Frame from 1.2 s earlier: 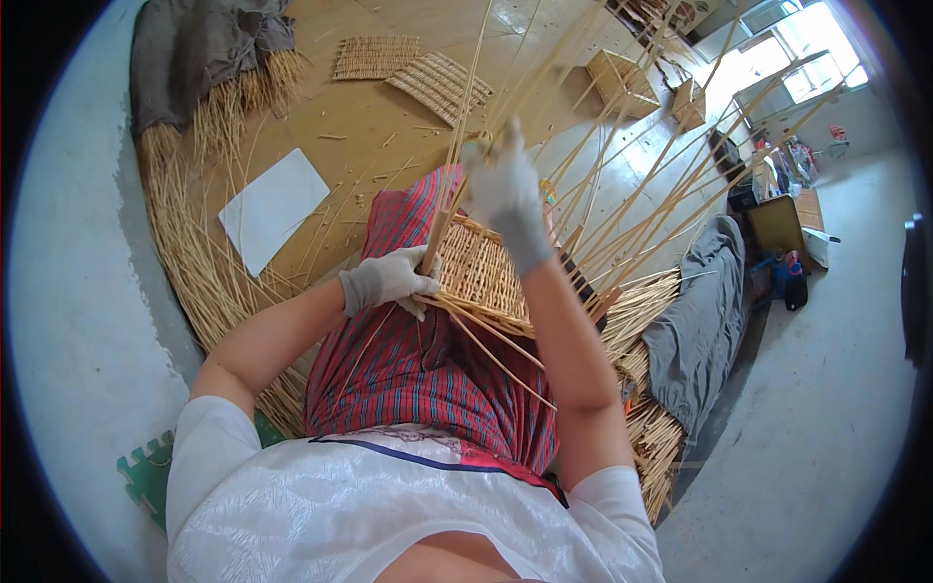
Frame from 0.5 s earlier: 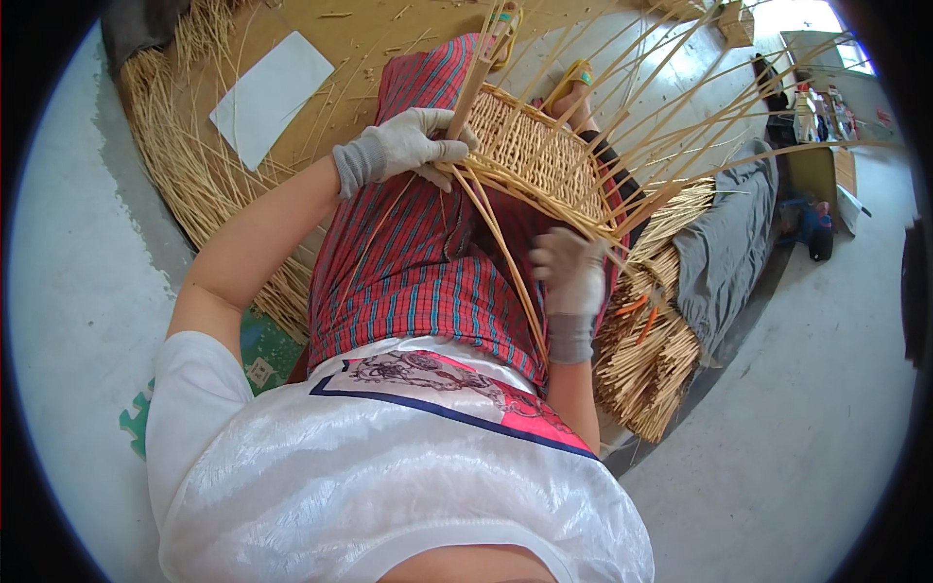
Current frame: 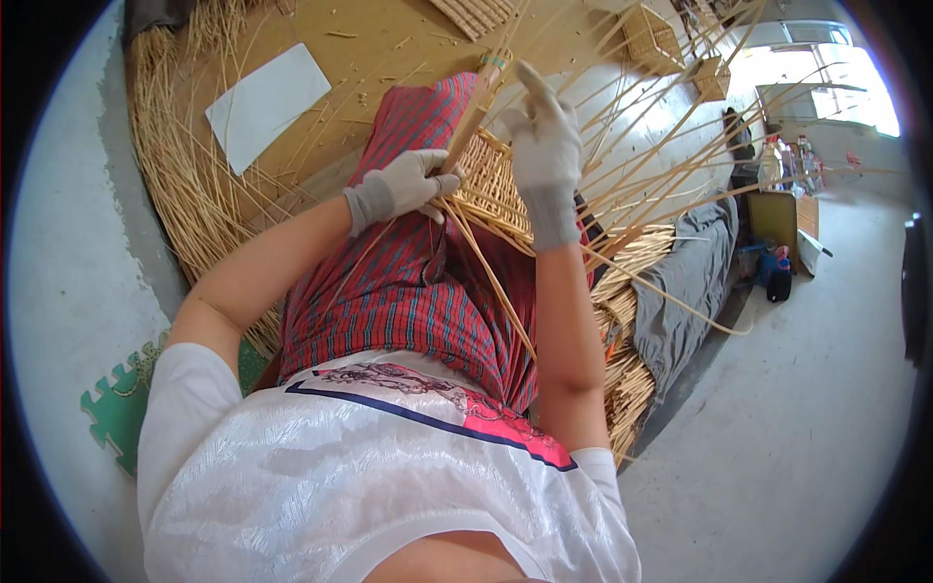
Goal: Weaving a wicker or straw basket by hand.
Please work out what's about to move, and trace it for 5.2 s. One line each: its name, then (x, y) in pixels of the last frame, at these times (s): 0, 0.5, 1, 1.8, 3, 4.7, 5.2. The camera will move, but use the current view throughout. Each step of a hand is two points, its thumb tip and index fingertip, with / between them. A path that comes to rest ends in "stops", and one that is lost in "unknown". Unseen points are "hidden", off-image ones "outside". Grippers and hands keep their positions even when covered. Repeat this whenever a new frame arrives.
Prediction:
partly woven wicker basket: (499, 187) (485, 184) (484, 179) (508, 195) (503, 188) (502, 183) (513, 198)
long wicker weaving strand: (493, 280) (485, 287) (476, 288) (486, 269) (556, 240) (539, 120) (613, 299)
left hand: (458, 185)/(462, 177) (461, 176)/(456, 175) (460, 172)/(454, 170) (477, 176)/(454, 176) (473, 172)/(439, 157) (504, 184)/(490, 177) (524, 198)/(502, 171)
right hand: (512, 124)/(540, 78) (490, 166)/(539, 110) (507, 164)/(515, 142) (480, 276)/(487, 266) (552, 217)/(570, 196) (540, 99)/(576, 41) (595, 270)/(597, 260)

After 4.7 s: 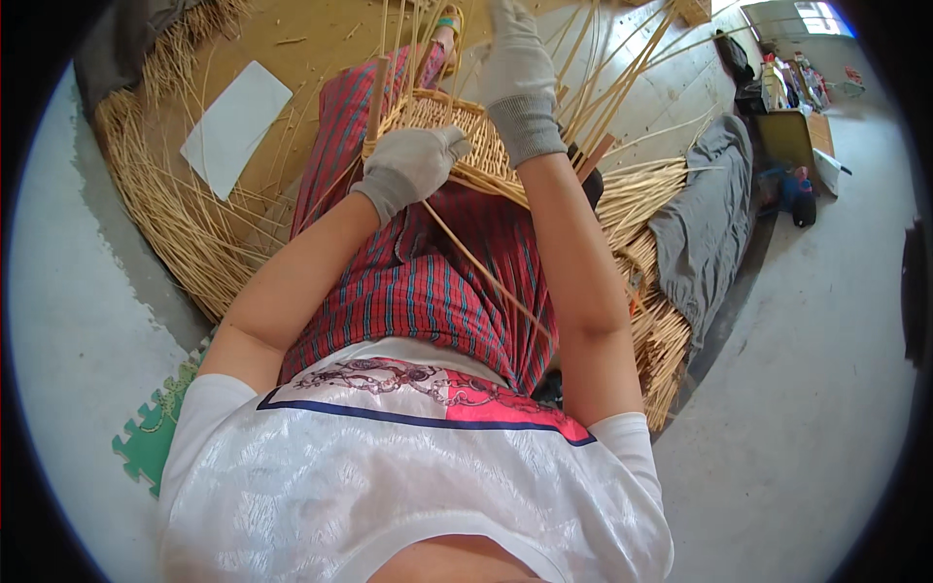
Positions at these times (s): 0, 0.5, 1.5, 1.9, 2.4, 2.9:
partly woven wicker basket: (466, 143) (482, 156) (484, 154) (475, 144) (464, 143) (467, 147)
long wicker weaving strand: (481, 66) (614, 245) (562, 245) (535, 72) (552, 103) (601, 201)
left hand: (466, 143)/(454, 139) (491, 153)/(465, 130) (493, 147)/(460, 145) (476, 183)/(496, 149) (497, 187)/(521, 168) (493, 186)/(521, 156)
right hand: (479, 45)/outside (588, 216)/(589, 204) (546, 219)/(528, 218) (520, 92)/(533, 45) (554, 127)/(560, 101) (607, 182)/(624, 161)

